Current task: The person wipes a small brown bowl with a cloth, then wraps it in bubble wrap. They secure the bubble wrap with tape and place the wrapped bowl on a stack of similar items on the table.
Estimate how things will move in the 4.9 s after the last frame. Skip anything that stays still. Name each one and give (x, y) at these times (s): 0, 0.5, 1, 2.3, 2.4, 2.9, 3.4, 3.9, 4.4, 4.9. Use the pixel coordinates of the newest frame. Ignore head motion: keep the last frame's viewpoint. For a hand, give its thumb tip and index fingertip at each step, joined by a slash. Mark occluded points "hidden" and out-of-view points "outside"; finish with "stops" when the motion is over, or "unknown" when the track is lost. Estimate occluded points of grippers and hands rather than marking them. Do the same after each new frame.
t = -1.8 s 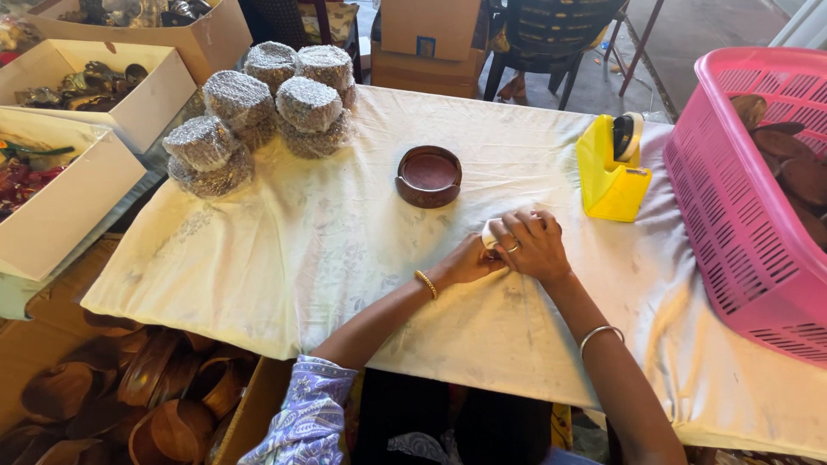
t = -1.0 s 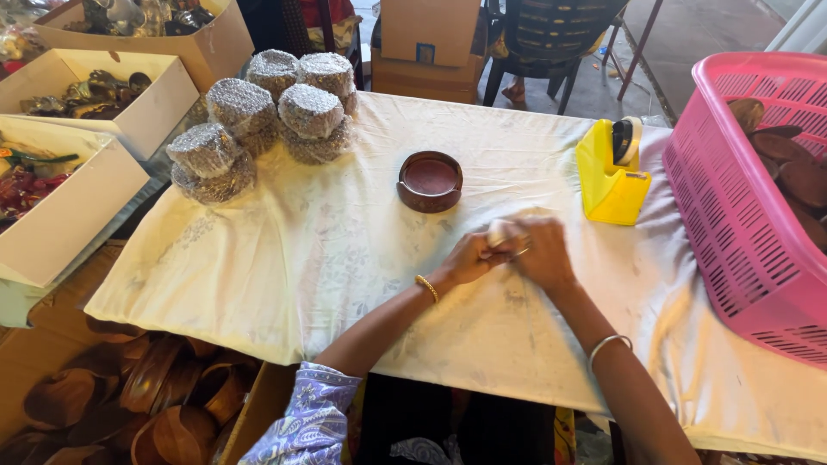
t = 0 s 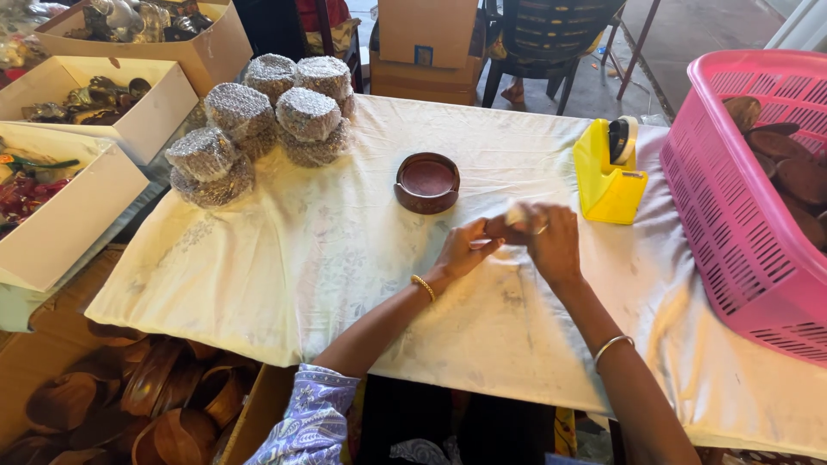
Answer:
round brown wooden coaster: (507, 229) (496, 239) (496, 218) (428, 171) stops
small whitish wiping cloth: (522, 216) (492, 233) (526, 212) (520, 222) (520, 221) (519, 221) (520, 220) (576, 188) (621, 208) (668, 229)
left hand: (502, 241)/(494, 232) (496, 244)/(490, 240) (496, 230)/(495, 218) (418, 202)/(440, 175) (419, 202)/(439, 175) (429, 190)/(437, 174) (432, 184)/(430, 168) (447, 196)/(398, 159) (445, 190)/(381, 169) (444, 189)/(390, 171)
right hand: (520, 223)/(523, 204) (487, 239)/(488, 219) (521, 213)/(527, 207) (519, 229)/(528, 214) (519, 229)/(528, 215) (520, 230)/(528, 216) (520, 230)/(528, 215) (577, 209)/(578, 194) (642, 210)/(664, 208) (618, 211)/(626, 198)

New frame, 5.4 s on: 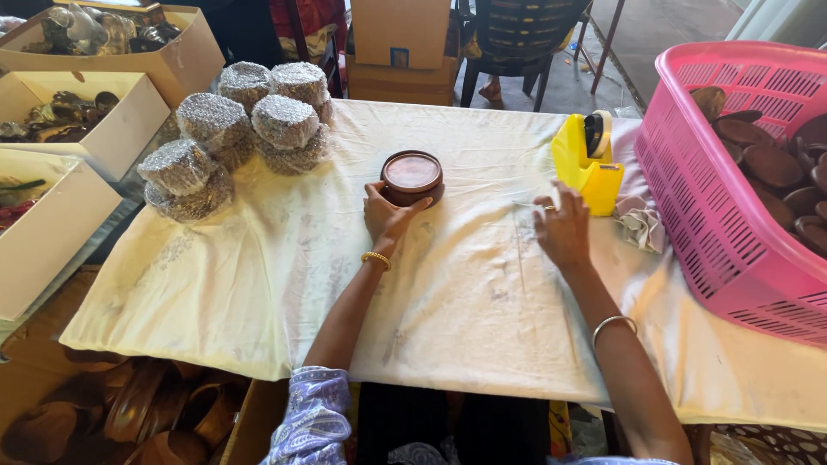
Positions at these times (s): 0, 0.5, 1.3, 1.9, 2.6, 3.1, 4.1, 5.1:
round brown wooden coaster: (411, 172) (455, 166) (470, 192) (463, 195) (466, 195) (466, 196) (464, 199) (467, 185)
dark brown wooden bowl-shaped holder: (412, 182) (452, 178) (469, 201) (462, 204) (463, 205) (463, 207) (468, 207) (491, 200)
left hand: (429, 199)/(390, 183) (446, 191)/(433, 180) (484, 225)/(480, 170) (458, 225)/(472, 184) (463, 221)/(480, 165) (452, 222)/(483, 177) (467, 232)/(480, 167) (496, 229)/(511, 171)
right hand: (535, 212)/(538, 202) (471, 224)/(491, 191) (464, 226)/(488, 166) (463, 228)/(489, 167) (466, 229)/(493, 169) (464, 230)/(492, 170) (479, 243)/(500, 182) outside

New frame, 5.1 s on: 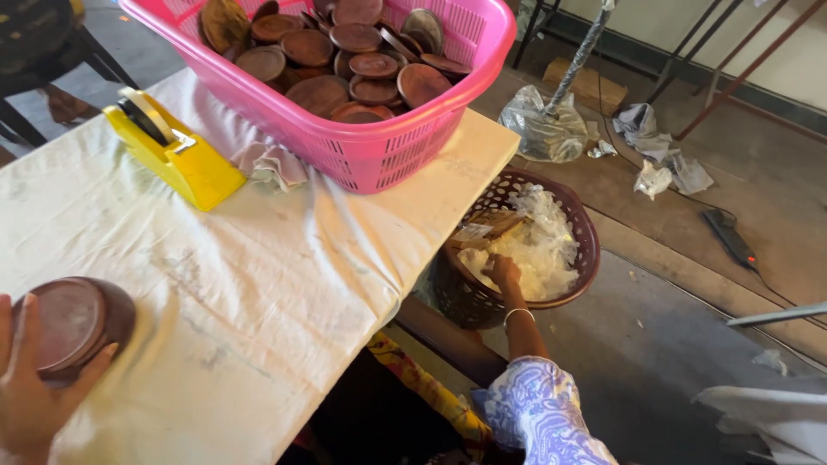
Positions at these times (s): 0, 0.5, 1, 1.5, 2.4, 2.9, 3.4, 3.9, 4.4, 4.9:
round brown wooden coaster: (54, 323) (76, 336) stops
dark brown wooden bowl-shaped holder: (71, 331) (58, 365) stops
clear bubble wrap sheet: (498, 265) (520, 212) (138, 309) (112, 332) (55, 338) (24, 317) (58, 325) (123, 319) (158, 293) (136, 300)
left hand: (113, 347)/(34, 300) (86, 360)/outside (145, 360)/(31, 335) (60, 347)/(55, 346) outside outside (93, 374)/(94, 363) (175, 388)/(180, 404) (213, 391)/(217, 396) (137, 382)/(137, 377)
right hand: (479, 275)/(489, 263) (542, 185)/(539, 201) (136, 220)/(149, 223) (119, 326)/(112, 298) (101, 307)/(88, 266) (92, 267)/(103, 262) (109, 248)/(118, 246) (152, 222)/(156, 216) (161, 204)/(178, 214) (166, 256)/(162, 239)

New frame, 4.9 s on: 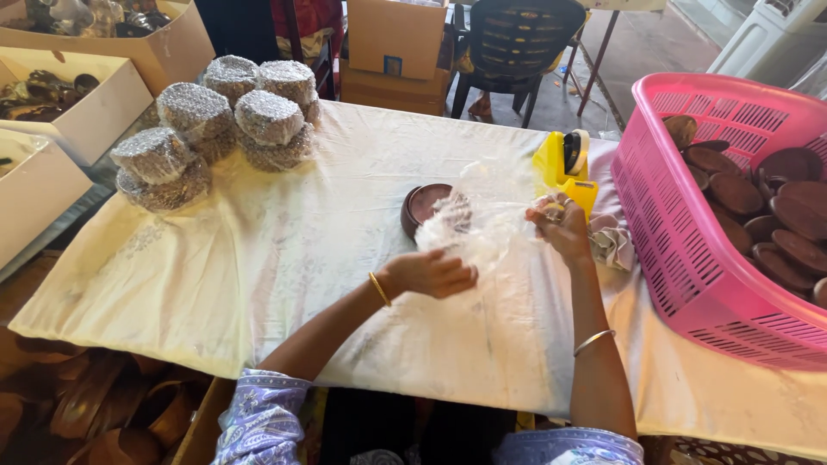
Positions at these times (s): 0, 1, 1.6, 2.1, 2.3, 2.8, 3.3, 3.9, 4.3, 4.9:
clear bubble wrap sheet: (485, 222) (379, 162) (430, 195) (439, 214) (438, 219) (435, 217) (456, 189) stops
left hand: (463, 270)/(468, 268) (384, 186)/(390, 174) (466, 280)/(486, 260) (423, 208)/(435, 182) (441, 231)/(446, 186) (373, 170)/(377, 173) (391, 178)/(373, 160) (357, 165)/(366, 171) (373, 167)/(388, 166) (393, 180)/(405, 186)
right hand: (527, 216)/(535, 205) (484, 213)/(495, 187) (480, 211)/(484, 201) (490, 212)/(488, 212) (481, 220)/(477, 218) (475, 237)/(496, 214) (520, 204)/(514, 208) (564, 189)/(545, 194) (499, 221)/(507, 213) (483, 230)/(499, 212)

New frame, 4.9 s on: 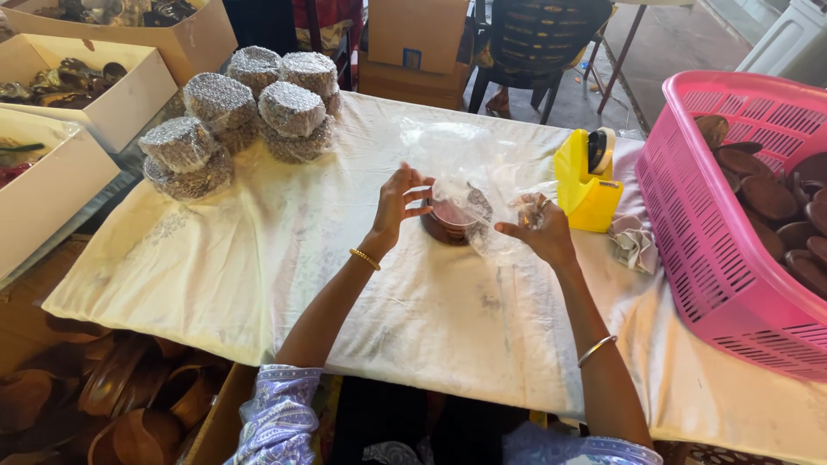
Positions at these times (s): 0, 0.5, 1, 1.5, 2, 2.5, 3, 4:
clear bubble wrap sheet: (468, 181) (473, 188) (490, 173) (486, 158) (482, 205) (482, 202) (491, 190) (489, 190)
left hand: (411, 171)/(422, 177) (430, 187)/(429, 186) (412, 179)/(411, 178) (419, 187)/(415, 192) (422, 214)/(417, 197) (415, 199)/(417, 195) (452, 209)/(461, 184) (423, 184)/(426, 179)
right hand: (500, 223)/(516, 205) (496, 245)/(519, 227) (511, 233)/(524, 222) (516, 232)/(530, 215) (561, 211)/(570, 192) (534, 231)/(562, 207) (483, 230)/(511, 192) (561, 189)/(562, 186)

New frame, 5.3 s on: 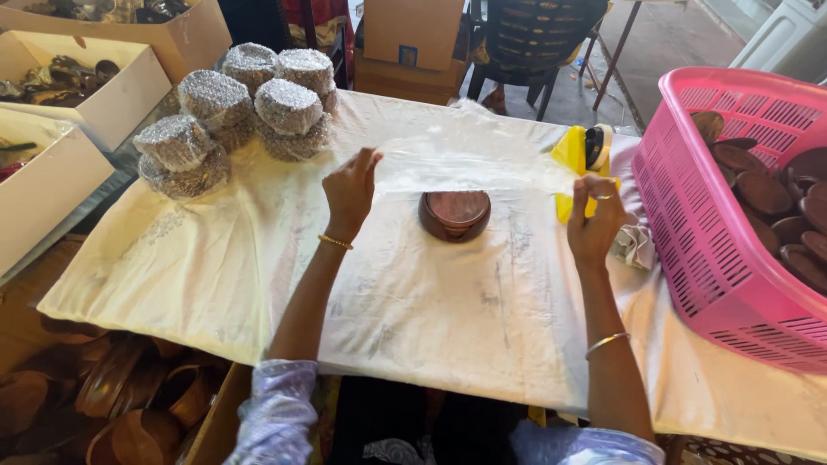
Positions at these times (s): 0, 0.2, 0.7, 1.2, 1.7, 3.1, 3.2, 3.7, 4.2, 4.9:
clear bubble wrap sheet: (468, 155) (474, 148) (453, 154) (477, 197) (378, 159) (462, 212) (457, 208) (429, 210) (438, 210) (457, 204)
left hand: (378, 158)/(382, 156) (380, 158)/(379, 161) (351, 154)/(364, 168) (399, 188)/(425, 187) (420, 204)/(431, 206) (393, 214)/(379, 194) (391, 208)/(383, 169) (457, 230)/(439, 178) (472, 230)/(464, 179) (472, 249)/(464, 196)
right hand: (573, 183)/(575, 185) (575, 184)/(575, 189) (523, 212)/(539, 207) (617, 202)/(562, 191) (496, 215)/(505, 189) (531, 262)/(540, 248) (526, 257)/(548, 213) (499, 203)/(502, 206) (499, 181)/(506, 188) (520, 187)/(547, 188)

